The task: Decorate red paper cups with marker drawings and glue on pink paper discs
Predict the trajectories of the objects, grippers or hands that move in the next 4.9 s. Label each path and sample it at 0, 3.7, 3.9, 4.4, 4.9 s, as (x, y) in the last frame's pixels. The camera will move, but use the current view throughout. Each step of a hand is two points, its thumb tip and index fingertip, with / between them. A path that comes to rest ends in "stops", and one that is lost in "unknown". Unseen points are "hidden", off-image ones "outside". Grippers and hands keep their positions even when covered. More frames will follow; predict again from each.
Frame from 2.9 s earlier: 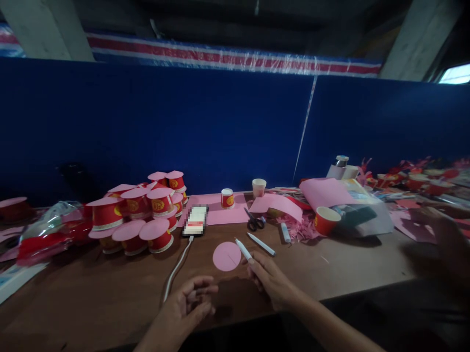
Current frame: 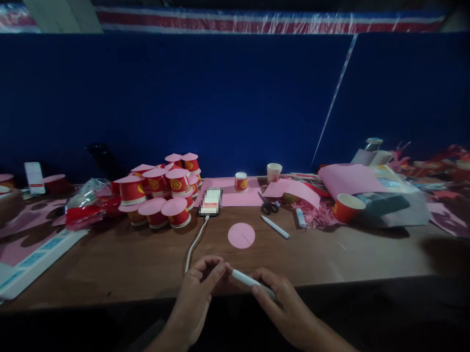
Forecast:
left hand: (225, 263)/(224, 262) (252, 273)/(251, 249) (253, 273)/(252, 249) (243, 271)/(244, 246) (240, 273)/(241, 247)
right hand: (253, 286)/(250, 294) (289, 209)/(286, 208) (279, 230)/(277, 225) (279, 232)/(275, 227) (280, 231)/(274, 227)

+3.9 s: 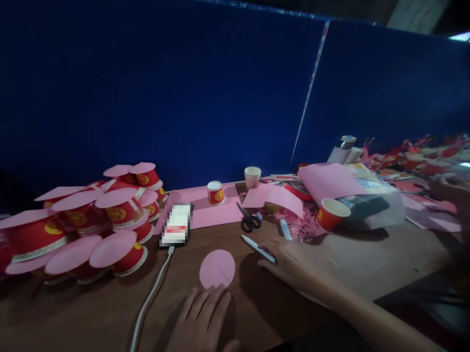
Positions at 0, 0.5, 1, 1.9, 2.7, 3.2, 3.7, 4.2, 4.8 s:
glue stick: (286, 231) (286, 231) (286, 231) (286, 231) (282, 228) (280, 230) (277, 221) (235, 227) (209, 242)
left hand: (234, 336)/(230, 296) (220, 336)/(220, 295) (217, 337)/(216, 293) (225, 320)/(226, 281) unknown
right hand: (264, 259)/(261, 251) (264, 259)/(258, 252) (264, 258)/(257, 252) (269, 241)/(268, 237) (281, 232)/(280, 225) (285, 232)/(279, 222) (280, 226)/(274, 215) (237, 221)/(236, 233) (212, 230)/(212, 245)

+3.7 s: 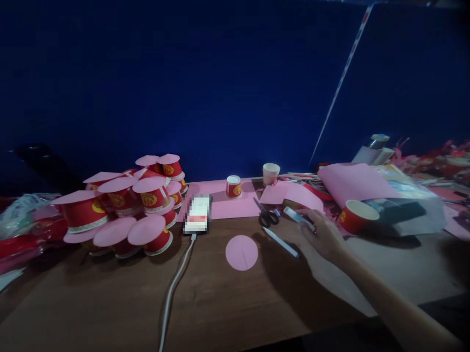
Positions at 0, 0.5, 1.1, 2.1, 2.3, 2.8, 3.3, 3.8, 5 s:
glue stick: (298, 218) (260, 220) (228, 226) (239, 222) (243, 217) (255, 204) (252, 208) (253, 212) (248, 212)
right hand: (302, 223)/(295, 212) (261, 215)/(259, 226) (238, 220)/(236, 235) (239, 228)/(239, 235) unknown

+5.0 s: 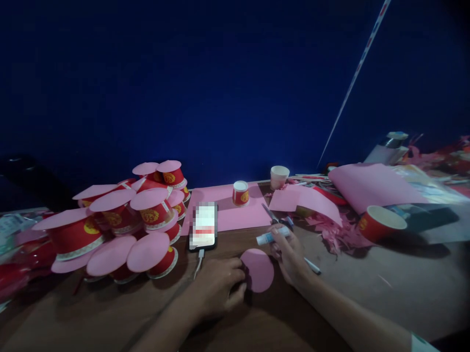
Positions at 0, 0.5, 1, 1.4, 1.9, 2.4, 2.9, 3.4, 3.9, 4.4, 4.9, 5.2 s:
left hand: (242, 285)/(242, 291) (249, 288)/(243, 290) (250, 284)/(242, 286) (249, 283)/(244, 282) (246, 279)/(239, 280) (244, 276)/(238, 277) stops

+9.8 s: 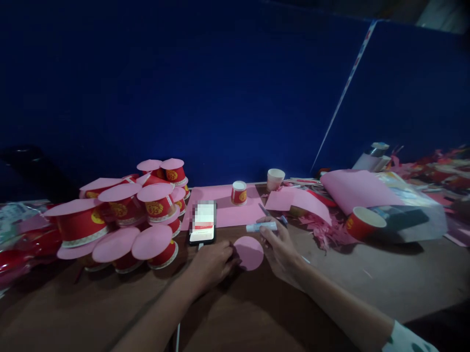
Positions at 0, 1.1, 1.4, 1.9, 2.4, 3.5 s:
glue stick: (261, 227) (259, 250) (257, 250) (272, 237) (283, 249) (257, 251)
left hand: (237, 260)/(235, 261) (235, 260)/(239, 257) (234, 260)/(239, 259) (232, 254)/(238, 250) (238, 242)/(236, 232) (238, 241)/(236, 235)
right hand: (261, 227)/(261, 224) (258, 253)/(254, 249) (255, 253)/(252, 248) (271, 243)/(272, 235) (284, 252)/(279, 244) (259, 257)/(255, 249)

